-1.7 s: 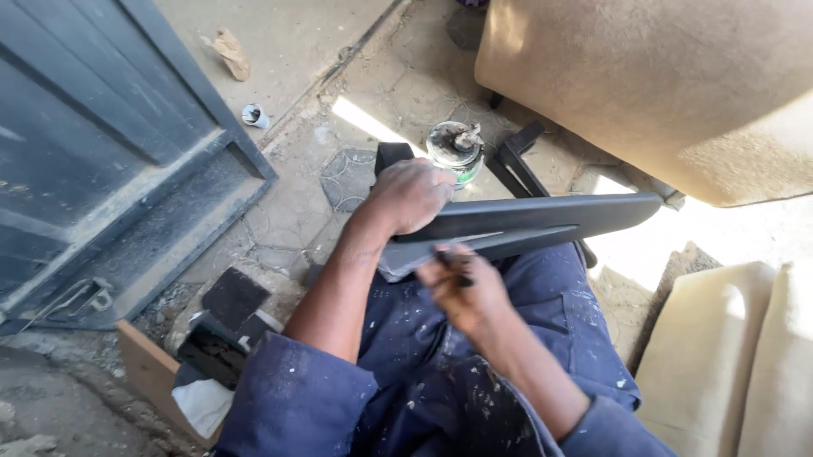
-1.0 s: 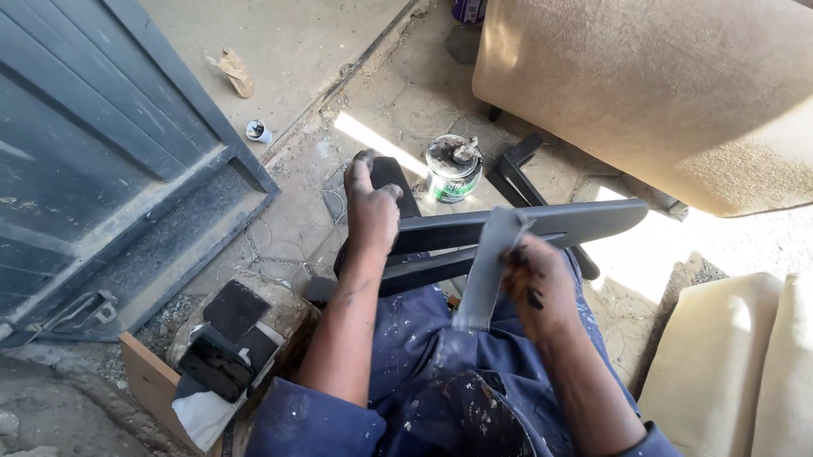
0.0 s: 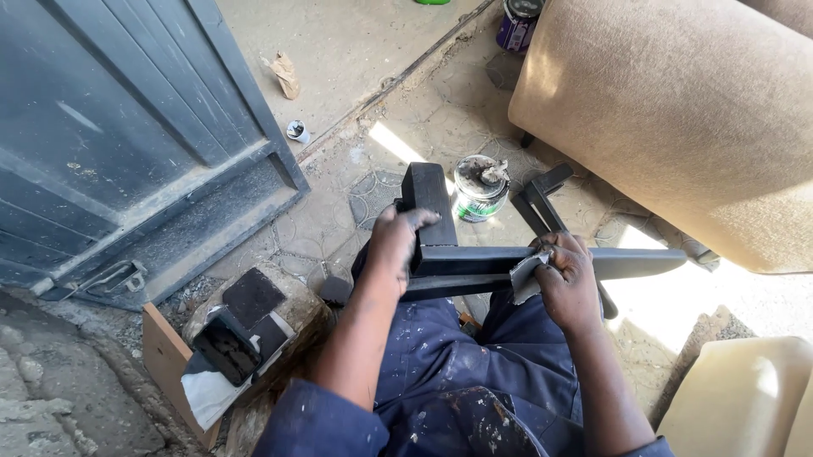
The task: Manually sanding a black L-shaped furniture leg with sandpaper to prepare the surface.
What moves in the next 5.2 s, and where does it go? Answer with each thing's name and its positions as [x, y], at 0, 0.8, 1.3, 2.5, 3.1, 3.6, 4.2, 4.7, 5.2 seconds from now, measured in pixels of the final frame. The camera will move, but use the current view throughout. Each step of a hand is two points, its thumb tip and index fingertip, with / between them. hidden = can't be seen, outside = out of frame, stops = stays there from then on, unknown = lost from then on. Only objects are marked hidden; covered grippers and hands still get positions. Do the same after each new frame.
black L-shaped furniture leg: [500, 263] [491, 268] [493, 275] [527, 276] [534, 268] [528, 273] [535, 281] [534, 271] [538, 260]
folded piece of sandpaper: [527, 275] [521, 283] [530, 314] [458, 258] [418, 216] [402, 223] [445, 224] [463, 207] [428, 209]
left hand: [434, 219]/[418, 205] [439, 218]/[420, 214] [440, 255]/[438, 205] [421, 236]/[391, 218] [424, 229]/[415, 220] [418, 227]/[369, 216] [423, 216]/[388, 207] [421, 225]/[380, 204] [414, 232]/[387, 216]
right hand: [540, 276]/[530, 271] [533, 283]/[525, 279] [540, 300]/[525, 302] [451, 285]/[424, 266] [455, 277]/[431, 270] [458, 245]/[459, 236] [451, 243]/[463, 251] [438, 249]/[465, 201] [425, 210]/[466, 205]

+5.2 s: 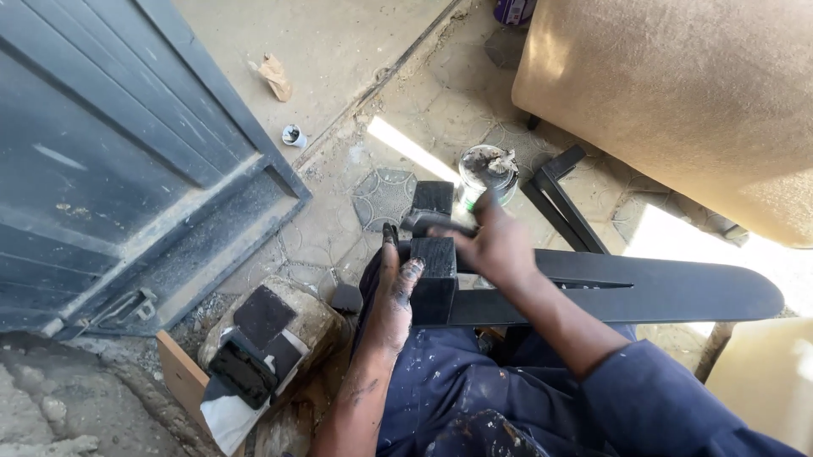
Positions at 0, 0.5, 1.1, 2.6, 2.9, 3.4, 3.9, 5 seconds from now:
black L-shaped furniture leg: [559, 277] [569, 277] [572, 283] [578, 248] [568, 240] [548, 247] [531, 240] [570, 251]
folded piece of sandpaper: [434, 225] [429, 224] [481, 236] [545, 236] [537, 239] [538, 248] [574, 277] [691, 307]
left hand: [422, 257]/[392, 236] [420, 256]/[389, 240] [420, 265]/[412, 245] [473, 277]/[467, 280] [475, 276]/[452, 249] [428, 239]/[429, 237] [471, 238]/[471, 204] [509, 247]/[492, 206]
right hand: [432, 228]/[476, 217] [434, 229]/[478, 214] [481, 246]/[495, 258] [539, 229]/[565, 249] [533, 235]/[558, 246] [539, 253]/[555, 257] [560, 270]/[586, 273] [688, 293]/[701, 312]

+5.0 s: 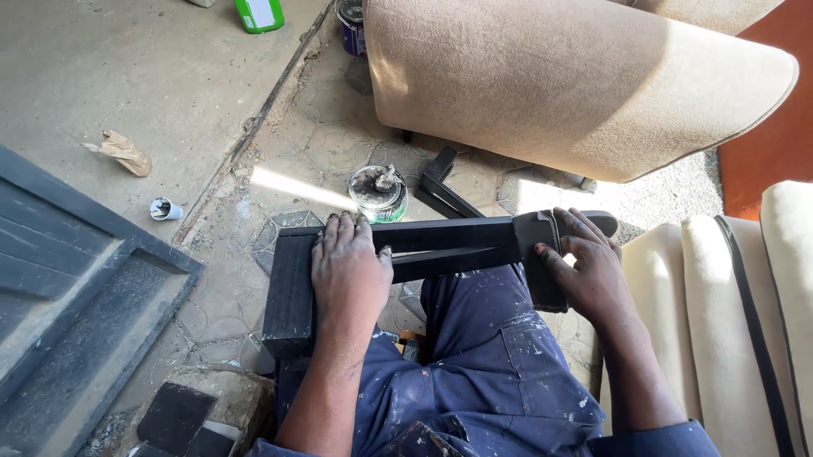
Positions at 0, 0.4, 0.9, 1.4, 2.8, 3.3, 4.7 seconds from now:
black L-shaped furniture leg: [438, 241] [429, 241] [423, 238] [417, 243] [424, 260] [400, 264] [401, 264]
folded piece of sandpaper: [541, 256] [602, 196] [463, 217] [513, 221] [491, 240] [463, 249] [428, 249]
left hand: [385, 255]/[362, 222] [363, 239]/[355, 223] [378, 223]/[360, 219] [391, 232]/[382, 222] [333, 237]/[363, 251] [318, 236]/[355, 247] [365, 244]/[355, 255]
right hand: [534, 246]/[551, 258] [623, 216]/[615, 194] [467, 237]/[447, 214] [512, 234]/[497, 226] [511, 245]/[509, 233] [452, 277]/[468, 261] [410, 280]/[434, 257]

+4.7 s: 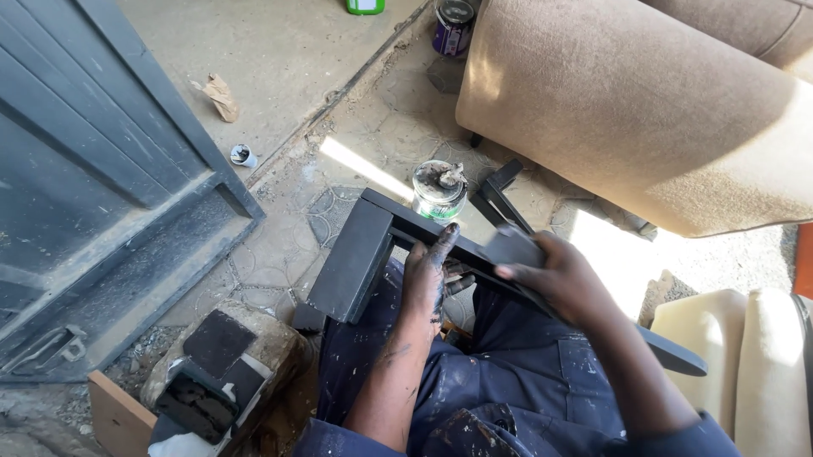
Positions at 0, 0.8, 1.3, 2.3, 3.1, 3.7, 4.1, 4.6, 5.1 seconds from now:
black L-shaped furniture leg: [476, 259] [495, 270] [497, 266] [483, 264] [461, 267] [458, 272] [453, 278] stops
folded piece of sandpaper: [513, 250] [586, 279] [578, 277] [579, 279] [541, 273] [501, 275] [507, 270] [490, 280] [502, 275]
left hand: [453, 231]/[428, 241] [475, 298]/[456, 258] [516, 296]/[496, 287] [468, 304]/[470, 284] [466, 306]/[462, 278] [477, 307]/[479, 275] [481, 310]/[467, 282] [470, 303]/[461, 287] [465, 308]/[460, 289]
right hand: [492, 276]/[513, 260] [582, 272]/[582, 275] [579, 267]/[577, 276] [578, 268]/[579, 274] [560, 290]/[551, 278] [511, 305]/[508, 277] [512, 283]/[517, 269] [507, 284]/[508, 272] [518, 283]/[510, 276]

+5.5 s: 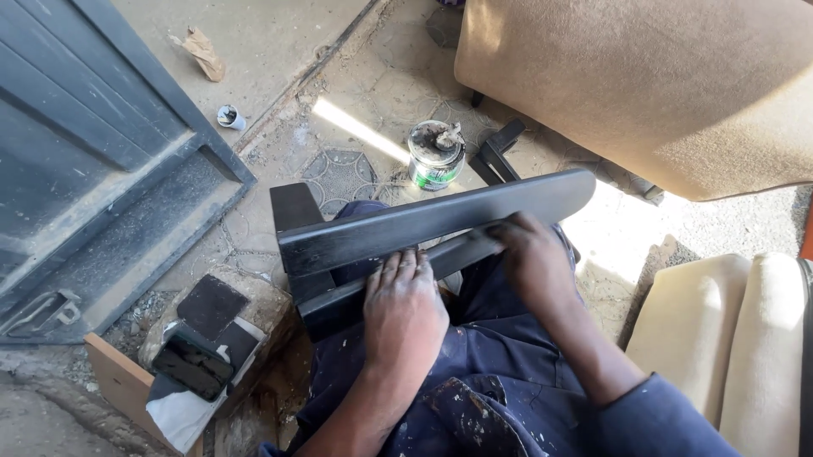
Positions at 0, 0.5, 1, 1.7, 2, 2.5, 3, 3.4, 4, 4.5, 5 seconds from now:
black L-shaped furniture leg: [426, 228] [405, 229] [405, 231] [357, 136] [344, 118] [338, 111] [356, 103] stops
black L-shaped furniture leg: [495, 160] [495, 160] [495, 160] [495, 160] [495, 160] [495, 160] [495, 160] [495, 160] [462, 145] [466, 153] [463, 188]
folded piece of sandpaper: [485, 239] [448, 234] [434, 211] [420, 150] [408, 146] [442, 130] [441, 128] [442, 118] [458, 148] [463, 157] [462, 181]
left hand: [427, 283]/[423, 255] [391, 274]/[395, 250] [415, 278]/[402, 248] [350, 186]/[342, 171] [351, 169]/[338, 159] [349, 149]/[333, 143] [365, 138]/[361, 143] [410, 127]/[403, 131] [451, 134]/[445, 128] [472, 138]/[463, 140] [454, 157]/[445, 164]
right hand: [510, 245]/[490, 238] [463, 242]/[450, 229] [460, 218]/[460, 213] [433, 157]/[437, 155] [428, 153]/[424, 151] [461, 142]/[458, 129] [459, 127]/[456, 127] [451, 121]/[456, 103] [462, 160]/[464, 156] [464, 155]/[467, 158] [466, 185]/[467, 186]

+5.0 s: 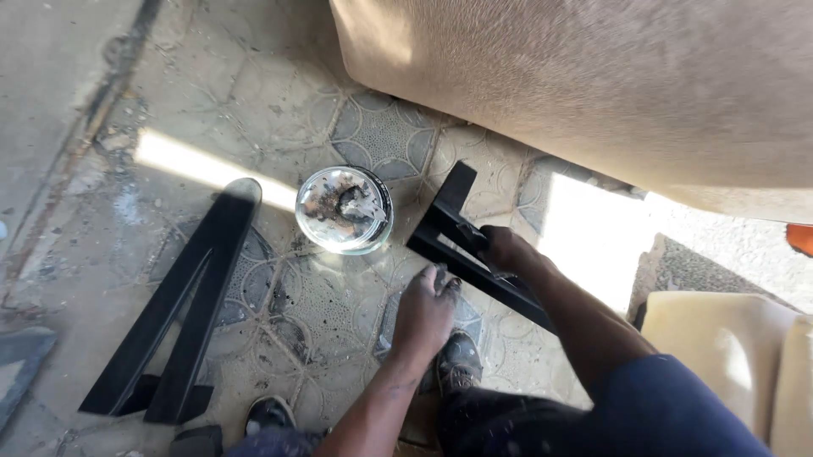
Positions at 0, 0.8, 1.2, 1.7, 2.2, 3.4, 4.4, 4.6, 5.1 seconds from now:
black L-shaped furniture leg: [476, 254] [455, 414] [454, 441] outside outside outside outside outside outside
folded piece of sandpaper: [473, 236] [443, 411] [578, 391] [588, 434] outside outside outside outside outside
left hand: [456, 281]/[438, 271] [449, 385]/[424, 361] [433, 440]/[415, 409] outside outside outside outside outside outside
right hand: [481, 251]/[483, 240] [472, 418]/[450, 408] [554, 400]/[555, 379] [600, 456]/[583, 401] outside outside outside outside outside

